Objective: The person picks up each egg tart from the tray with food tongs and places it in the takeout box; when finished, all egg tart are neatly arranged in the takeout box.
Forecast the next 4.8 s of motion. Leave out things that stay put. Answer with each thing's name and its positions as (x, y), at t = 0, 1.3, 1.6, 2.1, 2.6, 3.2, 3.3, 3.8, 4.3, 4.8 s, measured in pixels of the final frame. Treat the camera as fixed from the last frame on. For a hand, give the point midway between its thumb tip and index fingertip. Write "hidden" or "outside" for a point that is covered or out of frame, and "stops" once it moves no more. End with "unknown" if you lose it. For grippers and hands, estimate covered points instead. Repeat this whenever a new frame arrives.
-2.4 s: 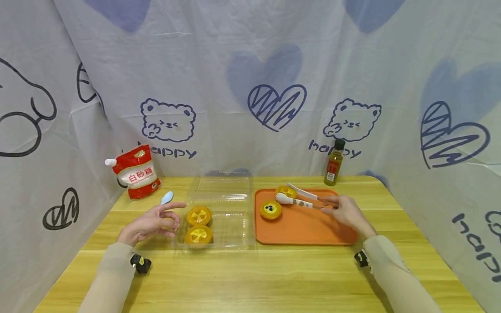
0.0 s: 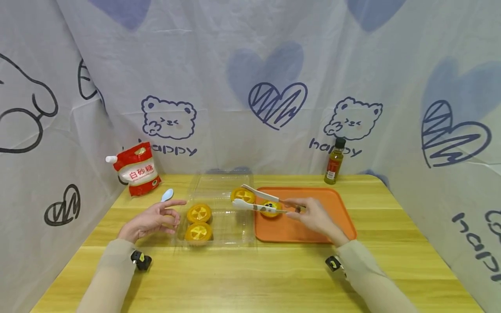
white-tipped food tongs: (272, 204) (250, 211) (250, 211) (253, 211) (253, 212) (253, 211) (253, 210) (268, 206) (288, 202) (299, 204)
egg tart with yellow fruit: (243, 197) (224, 210) (223, 212) stops
right hand: (281, 205) (259, 209) (257, 209) (261, 209) (261, 209) (261, 209) (263, 208) (277, 205) (294, 202) (305, 204)

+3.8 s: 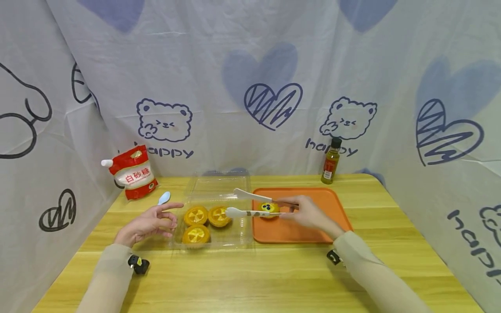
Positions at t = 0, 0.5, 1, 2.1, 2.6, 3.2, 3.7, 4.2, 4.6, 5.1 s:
white-tipped food tongs: (265, 207) (284, 202) (296, 205) (297, 209) (296, 208) (289, 202) (278, 203) (268, 211) (263, 218) (262, 217)
egg tart with blueberries: (268, 209) (268, 209) (268, 209) (268, 208) (268, 208) (260, 199) (246, 202) (237, 216) (232, 229) (232, 230)
right hand: (274, 206) (291, 202) (302, 204) (304, 208) (303, 207) (297, 201) (287, 201) (277, 208) (271, 212) (269, 211)

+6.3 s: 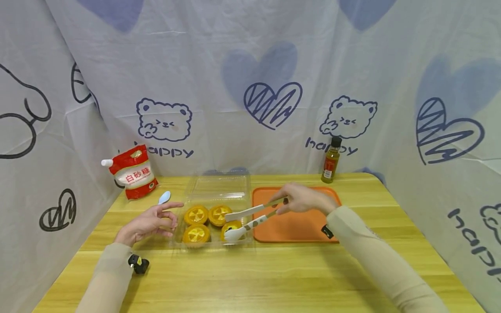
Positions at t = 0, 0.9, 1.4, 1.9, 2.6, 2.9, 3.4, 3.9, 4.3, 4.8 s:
white-tipped food tongs: (262, 214) (266, 213) (270, 211) (280, 208) (299, 208) (308, 207) (326, 202) (342, 200) (352, 199) (361, 199)
right hand: (269, 208) (272, 207) (277, 207) (290, 206) (307, 211) (315, 211) (330, 208) (343, 206) (353, 206) (358, 207)

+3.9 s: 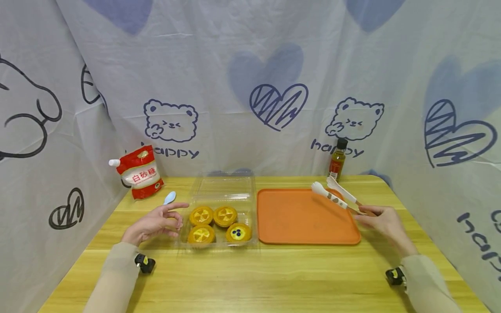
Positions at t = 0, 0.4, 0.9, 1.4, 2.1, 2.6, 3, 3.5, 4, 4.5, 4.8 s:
white-tipped food tongs: (348, 202) (359, 201) (368, 201) (373, 205) (371, 214) stops
right hand: (349, 208) (359, 208) (364, 210) (371, 212) (368, 219) (366, 221) (367, 220) (364, 215) (332, 214) (300, 212) (286, 212)

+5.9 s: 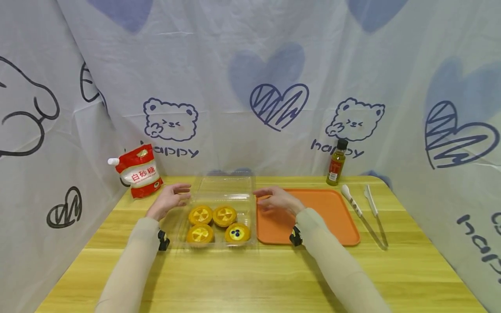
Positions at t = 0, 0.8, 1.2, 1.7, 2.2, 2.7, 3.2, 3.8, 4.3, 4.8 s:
clear plastic takeout box: (221, 217) (221, 214) (220, 206) (221, 205) (221, 204) (220, 205) (219, 209) stops
left hand: (192, 188) (194, 185) (190, 180) (190, 181) (191, 183) (187, 184) (187, 187) (186, 196) (184, 207) (184, 214)
right hand: (254, 196) (251, 188) (251, 182) (251, 178) (251, 180) (252, 183) (251, 184) (251, 196) (252, 210) (252, 217)

